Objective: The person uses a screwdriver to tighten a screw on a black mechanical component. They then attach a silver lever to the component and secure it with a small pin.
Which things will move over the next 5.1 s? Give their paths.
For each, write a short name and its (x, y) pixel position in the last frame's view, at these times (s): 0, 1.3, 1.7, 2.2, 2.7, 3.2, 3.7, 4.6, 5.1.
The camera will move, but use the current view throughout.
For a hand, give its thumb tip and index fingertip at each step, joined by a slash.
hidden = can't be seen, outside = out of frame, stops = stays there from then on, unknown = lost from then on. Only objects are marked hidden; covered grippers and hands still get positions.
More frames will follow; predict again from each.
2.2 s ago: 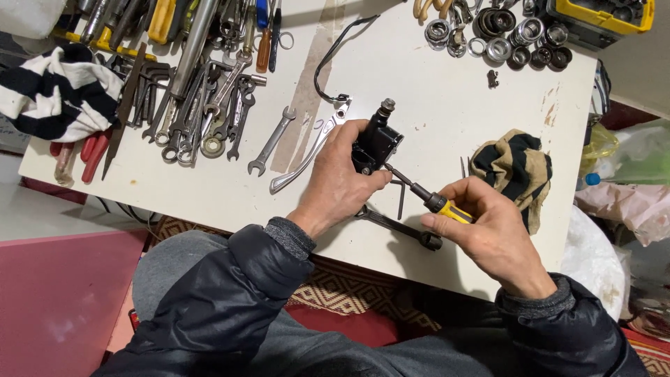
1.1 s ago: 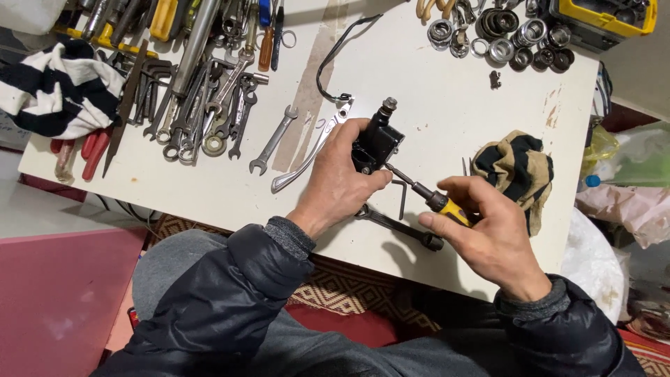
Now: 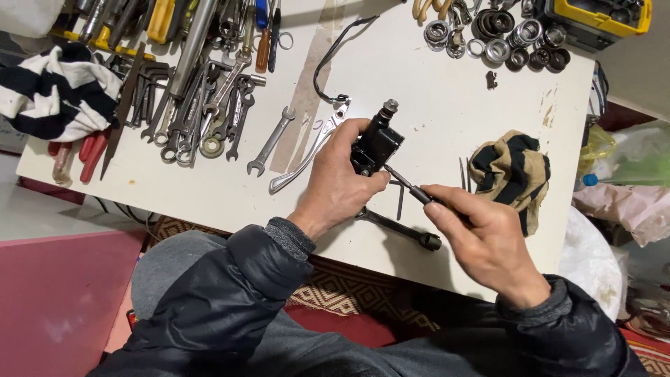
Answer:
yellow and black screwdriver: (427, 199) (441, 187) (442, 186) (438, 188) (439, 191) (436, 196) (445, 205) (439, 195) (436, 195)
left hand: (380, 175)/(375, 129) (400, 153)/(389, 139) (404, 158)/(395, 152) (401, 163)/(389, 140) (391, 164)/(366, 135) (388, 168)/(365, 134) (390, 169)/(372, 132) stops
right hand: (429, 204)/(421, 187) (447, 195)/(433, 180) (450, 196)/(436, 177) (445, 199)/(434, 180) (437, 200)/(437, 178) (430, 211)/(433, 185) (432, 219)/(452, 207) (440, 199)/(446, 184) (442, 201)/(437, 181)

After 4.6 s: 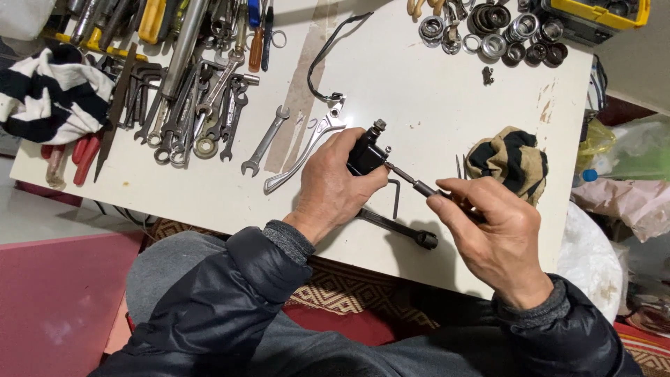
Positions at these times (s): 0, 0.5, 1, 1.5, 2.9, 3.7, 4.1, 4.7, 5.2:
yellow and black screwdriver: (433, 195) (431, 195) (435, 192) (434, 192) (432, 204) (431, 197) (422, 202) (432, 193) (434, 197)
right hand: (434, 199)/(440, 183) (436, 201)/(432, 181) (434, 202)/(438, 181) (431, 200)/(439, 184) (422, 224)/(433, 198) (424, 206)/(437, 189) (430, 204)/(416, 193) (426, 201)/(435, 180) (426, 209)/(442, 189)

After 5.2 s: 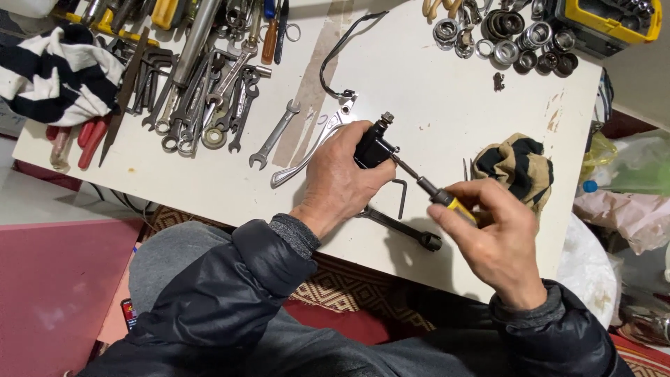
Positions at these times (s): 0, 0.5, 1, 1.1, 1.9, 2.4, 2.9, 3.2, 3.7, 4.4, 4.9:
black brake master cylinder: (374, 147) (374, 150) (374, 152) (375, 152) (376, 150) (376, 152) (377, 154) (377, 152) (370, 142) (369, 150) (381, 167)
yellow and black screwdriver: (441, 197) (437, 202) (434, 206) (434, 206) (435, 203) (432, 208) (432, 211) (431, 211) (431, 203) (455, 174) (460, 174)
left hand: (385, 161)/(375, 137) (382, 163)/(374, 139) (385, 166)/(375, 138) (386, 165)/(375, 136) (389, 162)/(378, 133) (385, 164)/(376, 135) (388, 168)/(379, 138) (386, 167)/(378, 137) (385, 157)/(369, 127) (359, 115)/(371, 133) (372, 137)/(383, 151)
right hand: (432, 209)/(449, 190) (447, 192)/(434, 189) (439, 201)/(430, 198) (443, 199)/(431, 201) (433, 205)/(435, 189) (439, 204)/(427, 202) (441, 207)/(425, 200) (439, 200)/(424, 201) (441, 195)/(424, 191) (451, 178)/(458, 173) (443, 167)/(443, 167)

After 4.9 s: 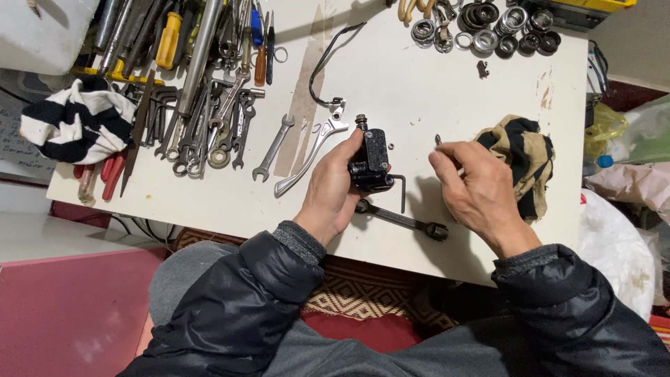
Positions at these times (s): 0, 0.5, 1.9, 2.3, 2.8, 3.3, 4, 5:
black brake master cylinder: (372, 159) (396, 173) (391, 187) (387, 203) (341, 181) (285, 155) (274, 150) (282, 156)
yellow and black screwdriver: (444, 153) (437, 174) stops
silver brake lever: (313, 153) (313, 153) (313, 153) (313, 153) (313, 153) (313, 153) (328, 119) (360, 192)
left hand: (358, 131)/(372, 144) (388, 148)/(393, 150) (381, 163)/(390, 174) (401, 179)/(393, 176) (346, 161)/(339, 152) (270, 125)/(279, 137) (243, 125)/(280, 126) (265, 137)/(292, 135)
right hand: (433, 152)/(435, 153) (415, 177)/(415, 160) (421, 184)/(414, 172) (399, 226)/(394, 215) (397, 208)/(398, 196) (336, 185)/(342, 169) (329, 153)/(335, 141) (368, 175)/(361, 161)

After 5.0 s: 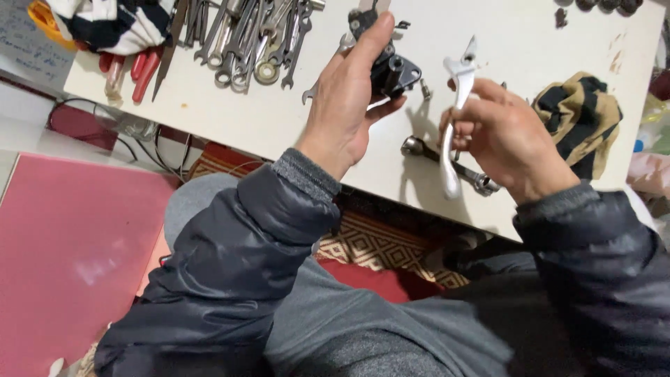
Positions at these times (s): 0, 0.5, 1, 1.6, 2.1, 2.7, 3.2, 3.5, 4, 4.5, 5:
black brake master cylinder: (385, 61) (411, 71) (425, 69) (430, 79) (414, 79) (414, 75) (410, 74) (415, 73) (421, 74) (423, 75) (416, 74)
silver brake lever: (452, 120) (493, 149) (493, 154) (487, 157) (464, 162) (473, 158) (476, 154) (472, 154) (463, 153) (457, 151) (452, 144)
left hand: (388, 23)/(391, 41) (423, 33)/(422, 33) (438, 35)/(427, 63) (449, 52)/(440, 63) (433, 58)/(419, 65) (433, 56)/(415, 64) (428, 55)/(409, 50) (433, 54)/(421, 56) (443, 63)/(425, 57) (448, 66)/(427, 57) (439, 68)/(422, 52)
right hand: (456, 107)/(447, 91) (476, 161)/(448, 127) (472, 167)/(439, 137) (459, 173)/(433, 135) (443, 174)/(427, 125) (443, 175)/(428, 146) (447, 170)/(431, 141) (447, 169)/(433, 138) (442, 172)/(432, 136) (436, 171)/(425, 136) (433, 170)/(418, 135)

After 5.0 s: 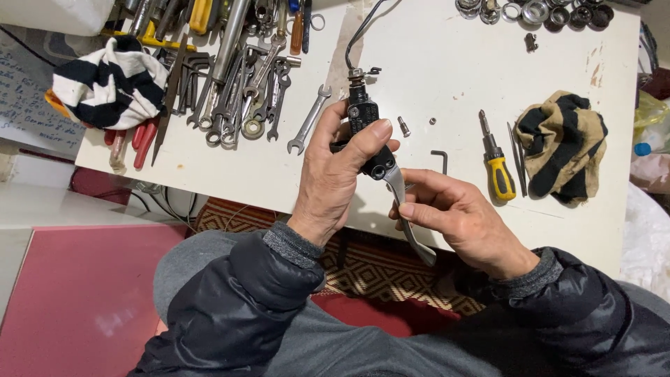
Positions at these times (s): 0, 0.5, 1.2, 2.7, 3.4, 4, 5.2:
black brake master cylinder: (367, 129) (366, 130) (366, 130) (352, 128) (361, 129) (367, 132) (384, 118)
silver brake lever: (400, 196) (401, 199) (403, 197) (392, 205) (395, 208) (394, 213) (431, 199)
small metal pivot pin: (403, 127) (403, 127) (403, 127) (400, 124) (391, 160) (390, 162) (421, 144)
left hand: (383, 126)/(374, 106) (382, 125)/(375, 114) (381, 124)/(375, 112) (368, 114)/(359, 112) (377, 118)/(362, 117) (382, 119)/(364, 119) (399, 149)/(387, 106)
right hand: (403, 210)/(388, 177) (403, 211)/(387, 186) (401, 207)/(389, 190) (407, 130)/(411, 126) (402, 163)/(400, 162) (389, 168)/(392, 158) (428, 143)/(419, 138)

